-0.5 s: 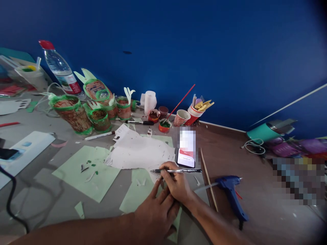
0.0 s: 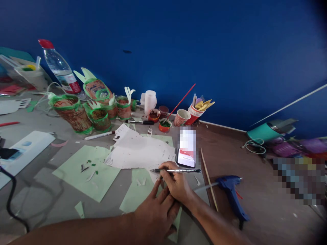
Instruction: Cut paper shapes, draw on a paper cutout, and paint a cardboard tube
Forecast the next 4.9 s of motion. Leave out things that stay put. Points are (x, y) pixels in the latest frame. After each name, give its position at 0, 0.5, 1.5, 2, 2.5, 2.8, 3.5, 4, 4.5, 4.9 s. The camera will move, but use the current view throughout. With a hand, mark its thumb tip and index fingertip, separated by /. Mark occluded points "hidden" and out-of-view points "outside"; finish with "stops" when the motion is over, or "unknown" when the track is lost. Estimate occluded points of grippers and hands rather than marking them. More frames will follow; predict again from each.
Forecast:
black and clear pen: (176, 171) (175, 171) (182, 164) (184, 162) (178, 169) (176, 170) (177, 169) (181, 165) (184, 162) (184, 161)
right hand: (163, 170)/(159, 170) (162, 170)/(158, 170) (168, 163)/(166, 167) (171, 161)/(169, 166) (165, 169)/(160, 171) (163, 170)/(158, 169) (167, 170)/(161, 174) (168, 164)/(165, 169) (170, 161)/(169, 166) (171, 161)/(169, 166)

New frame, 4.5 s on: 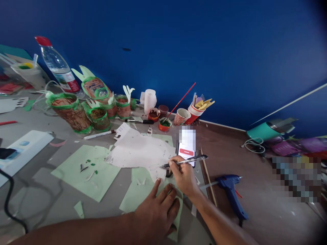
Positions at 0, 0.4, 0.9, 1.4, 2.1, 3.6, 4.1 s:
black and clear pen: (184, 161) (184, 160) (185, 161) (189, 168) (175, 174) (171, 176) (171, 176)
left hand: (176, 229)/(181, 201) (176, 229)/(180, 201) (178, 229)/(181, 201) (178, 230)/(180, 201) (179, 229)/(184, 195) stops
right hand: (170, 161)/(169, 166) (171, 161)/(169, 165) (171, 160)/(170, 166) (177, 158)/(172, 151) (167, 165)/(162, 158) (161, 173)/(153, 165) (162, 172)/(155, 166)

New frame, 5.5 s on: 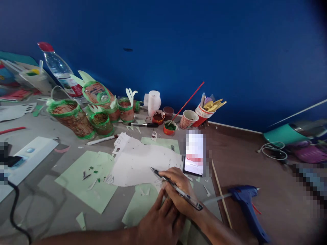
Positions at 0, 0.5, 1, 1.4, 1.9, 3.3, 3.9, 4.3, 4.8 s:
black and clear pen: (175, 189) (177, 187) (181, 188) (184, 187) (176, 189) (179, 188) (185, 185) (179, 191) (175, 191)
left hand: (182, 231)/(190, 209) (184, 229)/(191, 208) (183, 227)/(193, 208) (182, 227)/(189, 208) (184, 237)/(191, 210) (183, 232)/(191, 209) (182, 229)/(188, 208) (184, 232)/(191, 208) (185, 244)/(188, 210)
right hand: (165, 182)/(157, 175) (167, 181)/(160, 174) (170, 180)/(163, 174) (172, 179)/(166, 173) (166, 184)/(158, 177) (169, 180)/(162, 175) (173, 177)/(167, 172) (168, 184)/(161, 177) (165, 185)/(157, 179)

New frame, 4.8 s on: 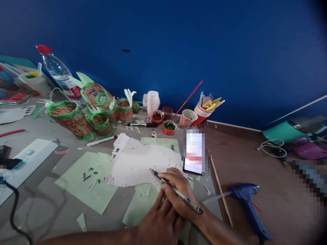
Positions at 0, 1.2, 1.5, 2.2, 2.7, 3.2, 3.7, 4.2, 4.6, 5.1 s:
black and clear pen: (175, 190) (177, 189) (177, 189) (180, 189) (181, 190) (181, 189) (181, 189) (185, 187) (182, 197) (182, 189)
left hand: (186, 244)/(189, 209) (187, 236)/(191, 208) (186, 236)/(192, 208) (183, 226)/(192, 208) (182, 227)/(192, 209) (182, 226)/(192, 209) (185, 231)/(192, 208) (185, 239)/(190, 207) (183, 237)/(191, 209) (182, 236)/(191, 208)
right hand: (166, 184)/(157, 178) (167, 182)/(160, 176) (168, 180)/(160, 176) (170, 181)/(162, 176) (170, 180)/(162, 175) (171, 181)/(163, 175) (170, 180)/(163, 175) (173, 178)/(166, 173) (170, 188)/(162, 183) (171, 180)/(164, 170)

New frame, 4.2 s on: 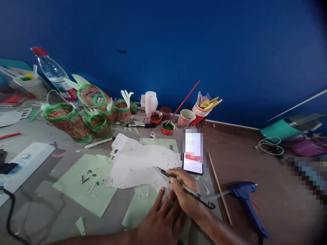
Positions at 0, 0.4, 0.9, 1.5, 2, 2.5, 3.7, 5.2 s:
black and clear pen: (184, 187) (181, 197) (181, 189) (175, 182) (176, 178) (186, 172) (174, 161) (170, 162)
left hand: (185, 239)/(189, 207) (183, 237)/(191, 209) (182, 236)/(190, 208) (185, 244)/(189, 207) outside/(188, 207) outside/(186, 209) (183, 226)/(187, 208) (184, 226)/(187, 208)
right hand: (172, 178)/(165, 173) (169, 189)/(161, 184) (170, 181)/(163, 171) (163, 177)/(156, 171) (165, 173)/(161, 166) (174, 169)/(170, 162) (162, 162)/(159, 161) (160, 162)/(157, 163)

